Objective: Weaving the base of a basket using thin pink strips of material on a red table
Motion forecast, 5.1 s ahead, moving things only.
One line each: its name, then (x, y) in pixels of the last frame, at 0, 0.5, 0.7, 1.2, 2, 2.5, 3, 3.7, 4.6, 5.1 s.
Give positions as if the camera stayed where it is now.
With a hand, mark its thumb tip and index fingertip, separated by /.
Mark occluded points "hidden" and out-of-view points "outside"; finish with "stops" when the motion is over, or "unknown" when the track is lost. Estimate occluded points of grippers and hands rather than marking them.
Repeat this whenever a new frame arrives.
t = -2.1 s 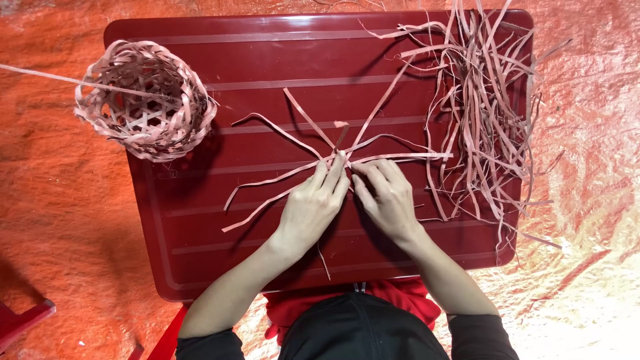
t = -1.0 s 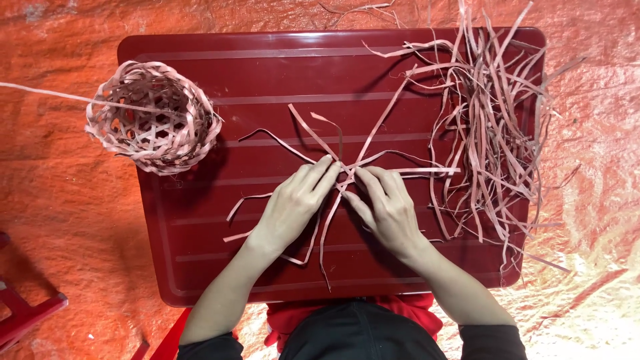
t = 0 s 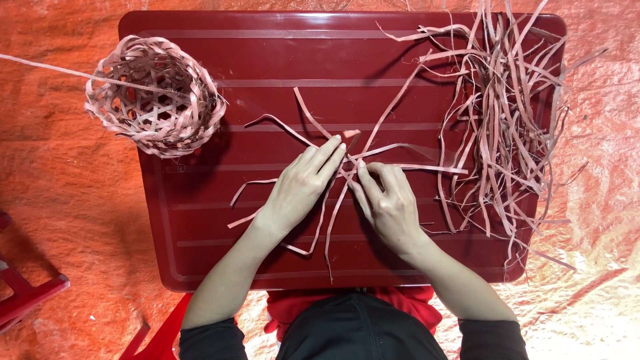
left hand: (329, 165)/(344, 147) (331, 164)/(345, 149) (331, 164)/(344, 149) (327, 162)/(341, 148) (340, 171)/(341, 160) (351, 181)/(339, 160) (348, 182)/(340, 161) (341, 178)/(340, 158) (338, 178)/(347, 160) (335, 178)/(355, 154)
right hand: (353, 180)/(359, 165) (353, 179)/(359, 164) (353, 178)/(359, 164) (353, 179)/(358, 164) (353, 179)/(358, 164) (359, 177)/(357, 165) (359, 174)/(356, 165) (359, 174)/(355, 163) (369, 164)/(366, 150) (382, 155)/(380, 144)

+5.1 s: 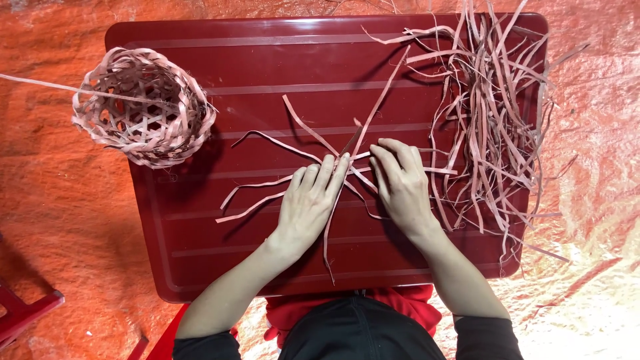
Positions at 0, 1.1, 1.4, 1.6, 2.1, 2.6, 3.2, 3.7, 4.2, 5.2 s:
left hand: (328, 183)/(347, 158) (329, 187)/(343, 159) (326, 187)/(342, 160) (327, 185)/(342, 161) (323, 180)/(331, 161) (325, 179)/(331, 166) (324, 177)/(331, 166) (324, 182)/(328, 167) (324, 182)/(332, 167) (340, 194)/(330, 168)
right hand: (373, 158)/(371, 147) (391, 168)/(380, 157) (393, 163)/(385, 152) (358, 176)/(353, 160) (351, 176)/(349, 166) (353, 176)/(348, 167) (350, 175)/(347, 167) (346, 186)/(347, 177) stops

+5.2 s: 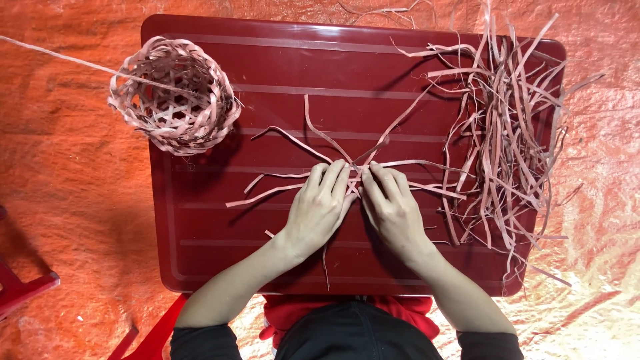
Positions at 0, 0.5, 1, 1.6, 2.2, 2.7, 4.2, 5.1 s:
small pink woven basket: (174, 96) (174, 96) (174, 96) (174, 96) (174, 96) (164, 86) (159, 78) (159, 78)
left hand: (353, 194)/(347, 169) (348, 190)/(343, 166) (346, 193)/(343, 169) (346, 198)/(341, 169) (320, 173)/(307, 152) (246, 140)/(228, 127) (350, 197)/(344, 165) (348, 194)/(345, 171)
right hand: (362, 187)/(361, 174) (363, 188)/(363, 173) (360, 187)/(361, 170) (358, 186)/(360, 175) (357, 187)/(359, 175) (357, 187)/(359, 174) (363, 187)/(361, 175) (359, 186)/(351, 164)

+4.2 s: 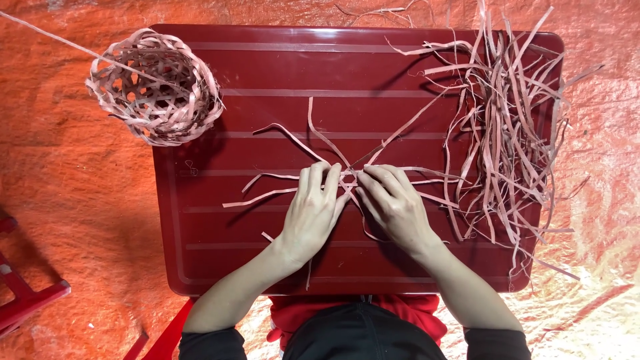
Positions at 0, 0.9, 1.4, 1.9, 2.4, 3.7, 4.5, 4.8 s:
left hand: (347, 198)/(340, 167) (345, 195)/(341, 172) (344, 191)/(341, 174) (349, 195)/(344, 174) (333, 187)/(342, 169) (345, 183)/(343, 174) (342, 181)/(341, 173) (333, 189)/(337, 176)
right hand: (359, 188)/(356, 176) (355, 186)/(346, 165) (360, 187)/(349, 166) (363, 186)/(352, 167) (360, 185)/(353, 165) (353, 192)/(359, 177) stops

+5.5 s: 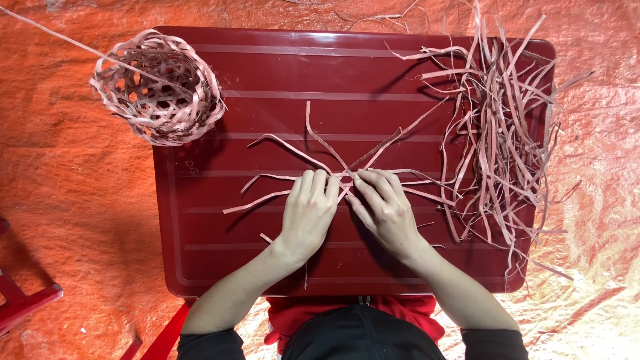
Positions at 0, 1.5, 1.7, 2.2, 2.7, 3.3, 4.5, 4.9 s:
single long pink strip: hidden hidden hidden hidden hidden hidden (528, 148) (531, 128)
left hand: (330, 186)/(330, 187) (333, 186)/(332, 188) (331, 185)/(330, 185) (332, 183)/(335, 176) (330, 186)/(336, 177) (326, 179)/(334, 177) (323, 182)/(338, 173) (329, 182)/(339, 175)
right hand: (349, 194)/(353, 178) (345, 197)/(350, 179) (345, 197)/(351, 180) (347, 199)/(349, 179) (375, 189)/(369, 179) (518, 147)/(521, 144) (527, 148)/(532, 139) (544, 153)/(541, 155)

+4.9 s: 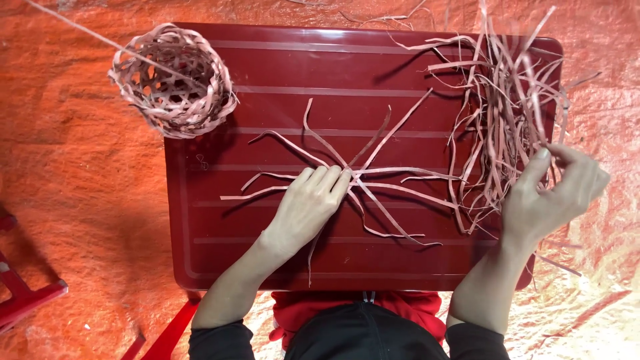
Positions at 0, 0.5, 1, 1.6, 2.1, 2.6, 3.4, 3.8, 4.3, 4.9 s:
single long pink strip: (538, 125) (443, 175) (405, 175) (366, 175) (375, 162) (380, 198) (417, 144) (418, 133) (418, 135) (382, 140)
left hand: (335, 178)/(346, 170) (379, 223)/(382, 195) (336, 188)/(355, 191) (252, 162)/(273, 154) (285, 143)/(304, 141) (294, 170)/(321, 170) (312, 152)/(283, 122) (323, 158)/(308, 127) (351, 176)/(332, 140) (355, 164)/(348, 155)
right hand: (550, 150)/(548, 151) (484, 189)/(462, 189) (458, 182)/(447, 167) (466, 198)/(461, 184) (494, 171)/(496, 177) (438, 207)/(417, 199) (415, 143)/(409, 148) (416, 139)/(410, 137) (419, 138)/(412, 138) (391, 154)/(384, 147)

